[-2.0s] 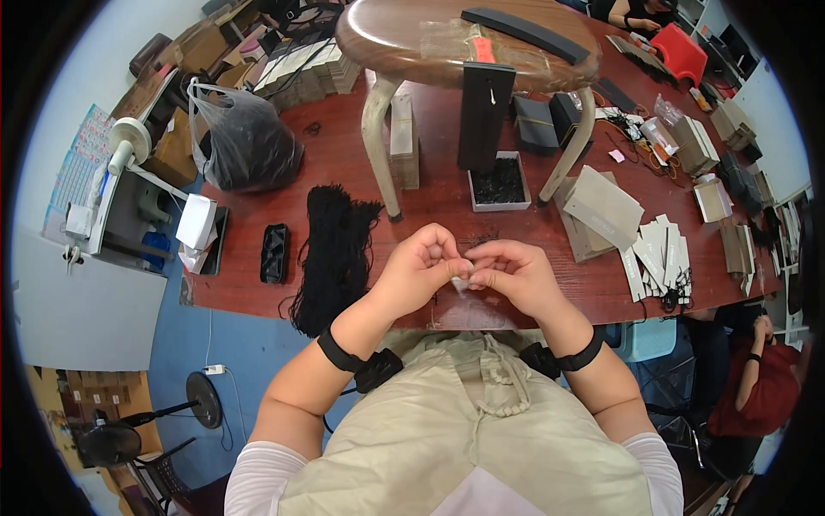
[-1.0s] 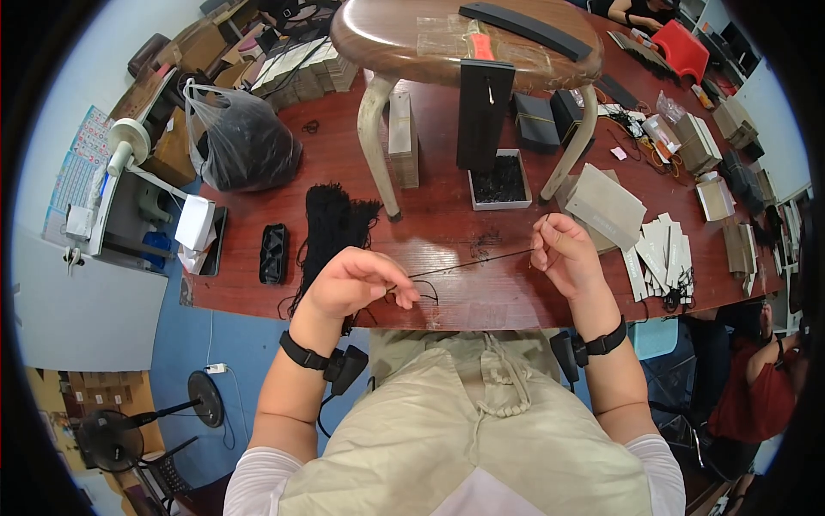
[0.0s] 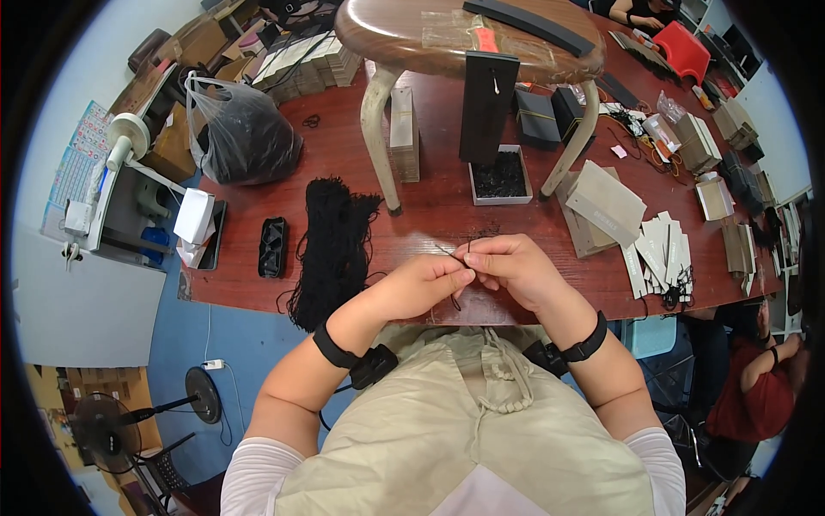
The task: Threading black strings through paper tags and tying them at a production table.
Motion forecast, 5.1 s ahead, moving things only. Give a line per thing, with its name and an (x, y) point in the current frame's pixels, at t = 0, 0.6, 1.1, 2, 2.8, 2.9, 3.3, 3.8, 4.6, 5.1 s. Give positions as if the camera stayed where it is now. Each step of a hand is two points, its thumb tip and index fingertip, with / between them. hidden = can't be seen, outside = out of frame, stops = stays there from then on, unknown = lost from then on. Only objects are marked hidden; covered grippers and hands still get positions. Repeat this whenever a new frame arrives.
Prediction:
black string: (460, 263) (473, 242) (467, 243) (451, 246) (469, 236) (468, 236) (440, 279) (443, 285) (442, 289) (439, 292)
left hand: (471, 274)/(459, 295) (489, 273)/(477, 222) (462, 250)/(461, 248) (451, 249)/(452, 249) (486, 237)/(484, 236) (483, 237)/(481, 236) (467, 231)/(464, 233) (472, 235)/(474, 239) (472, 242)/(471, 251) (475, 249)/(473, 259)
right hand: (471, 259)/(459, 258) (478, 247)/(473, 242) (483, 252)/(486, 243) (495, 250)/(495, 243) (493, 245)/(499, 242) (496, 245)/(501, 241) (486, 247)/(490, 243) (489, 233)/(486, 238) (496, 244)/(499, 242) (505, 254)/(503, 246)

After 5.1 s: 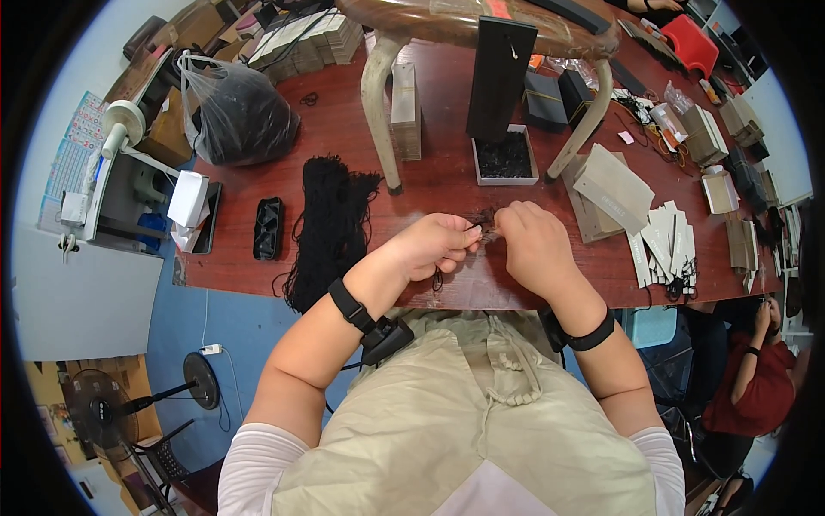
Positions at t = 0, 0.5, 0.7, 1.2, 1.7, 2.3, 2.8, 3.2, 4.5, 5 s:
black string: (440, 275) (441, 276) (442, 276) (447, 277) (471, 211) (473, 214) (476, 213) (467, 213) (458, 209) (462, 215)
left hand: (478, 231)/(476, 241) (479, 230)/(476, 242) (478, 229)/(477, 239) (480, 224)/(477, 234) (487, 221)/(479, 231) (484, 222)/(480, 233) (485, 220)/(481, 233) (486, 219)/(481, 228) (475, 212)/(474, 220) (481, 222)/(478, 225)
right hand: (510, 236)/(508, 228) (503, 237)/(505, 231) (502, 231)/(503, 228) (501, 232)/(506, 231) (508, 230)/(512, 230) (507, 227)/(504, 231) (510, 221)/(503, 219) (512, 223)/(505, 206) (503, 221)/(502, 221) (491, 232)/(498, 224)

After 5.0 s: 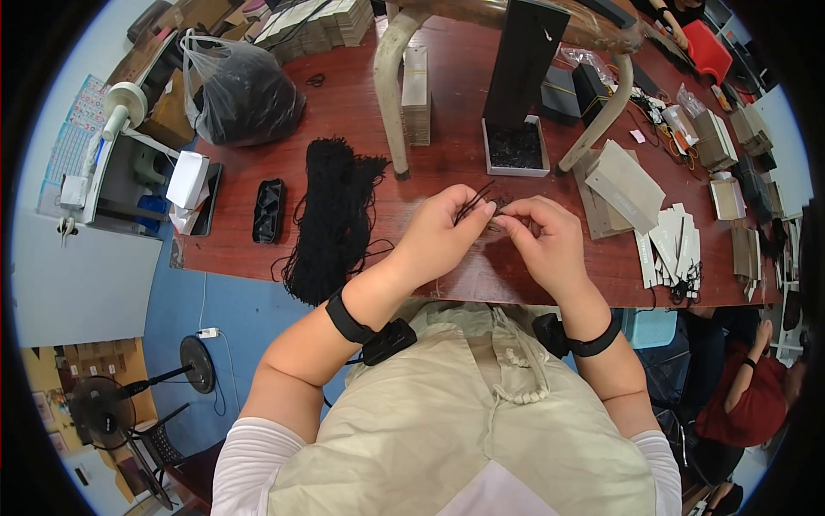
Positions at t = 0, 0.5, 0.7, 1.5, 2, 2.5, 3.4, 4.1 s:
black string: (472, 204) (472, 204) (473, 205) (486, 213) (476, 216) (465, 200) (483, 223) (472, 223)
small black safety pin: (498, 214) (496, 220) (496, 222) (504, 228) (500, 238) (490, 225) stops
left hand: (491, 211)/(487, 215) (488, 210)/(486, 215) (489, 210)/(488, 216) (495, 220)/(496, 230) (496, 225)/(491, 231) (485, 208)/(476, 213) (493, 236)/(486, 226) (485, 225)/(480, 226)
right hand: (502, 223)/(509, 215) (513, 217)/(510, 209) (508, 223)/(501, 217) (510, 229)/(509, 215) (515, 237)/(509, 232) (504, 235)/(506, 225) stops

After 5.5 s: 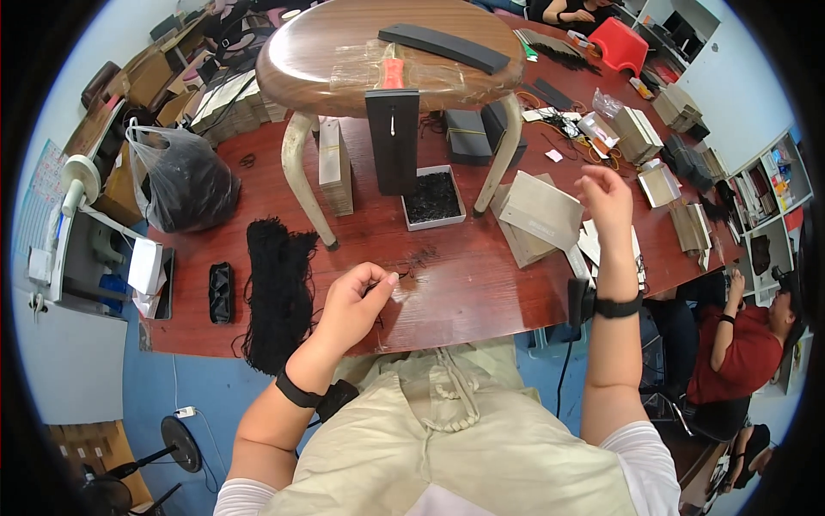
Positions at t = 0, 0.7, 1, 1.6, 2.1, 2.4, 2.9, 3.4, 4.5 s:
black string: (382, 310) (396, 294) (392, 290) (391, 279) (409, 282) (413, 284) (410, 284) (402, 265) (374, 273)
small black safety pin: hidden hidden hidden hidden (422, 272) (422, 276) (420, 276) (417, 273) (401, 213)
left hand: (392, 279)/(389, 286) (394, 293)/(389, 300) (388, 284)/(390, 298) (385, 283)/(389, 293) (394, 294)/(399, 294) (395, 296)/(399, 293) (396, 294)/(400, 293) (395, 268)/(400, 272) (391, 206)/(394, 214)
right hand: (579, 180)/(580, 169) (439, 262)/(441, 258) (430, 273)/(434, 265) (424, 285)/(423, 276) (429, 267)/(426, 265) (429, 270)/(426, 271) (430, 270)/(428, 268) (426, 268)/(422, 264) (408, 212)/(406, 210)

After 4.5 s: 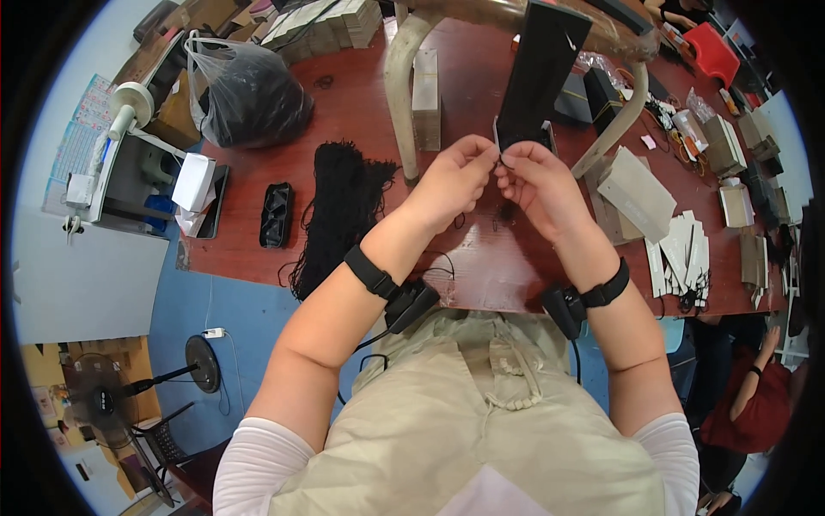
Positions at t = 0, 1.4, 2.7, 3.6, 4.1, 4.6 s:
black string: (460, 217) hidden (99, 279) (530, 207) (507, 196) (513, 212)
left hand: (491, 147)/(494, 156) (488, 176)/(492, 185) (106, 276)/(134, 311) (518, 202)/(519, 212) (496, 199)/(499, 209) (513, 219)/(516, 221)
right hand: (509, 157)/(506, 155) (509, 222)/(511, 220) (384, 352)/(373, 344) (544, 202)/(539, 189) (540, 216)/(541, 186) (529, 233)/(530, 171)

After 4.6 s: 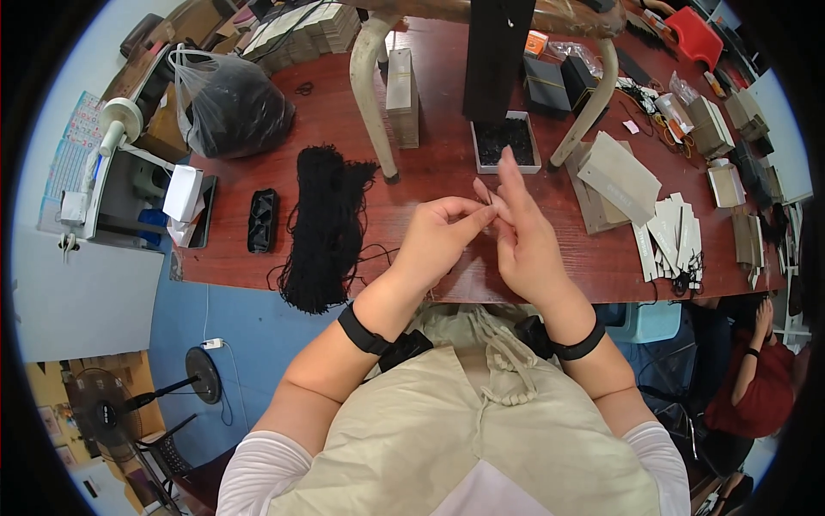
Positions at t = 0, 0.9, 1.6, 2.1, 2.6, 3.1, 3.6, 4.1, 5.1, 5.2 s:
black string: (490, 203) (477, 202) (480, 213) (483, 215) (492, 216) (496, 219) (483, 236) (487, 203) stops
left hand: (491, 209)/(494, 212) (471, 217)/(468, 209) (467, 226)/(466, 217) (467, 227)/(467, 218) (477, 230)/(481, 227) (481, 232)/(486, 233) (467, 231)/(467, 235) (475, 186)/(472, 180) (471, 214)/(472, 205) (469, 215)/(471, 207)
right hand: (508, 223)/(502, 160) (510, 210)/(509, 213) (509, 208)/(506, 218) (504, 213)/(501, 224) (496, 230)/(495, 227) (501, 220)/(490, 210) (513, 223)/(501, 218) (488, 220)/(490, 214) (492, 204)/(494, 204) (492, 205)/(495, 205)

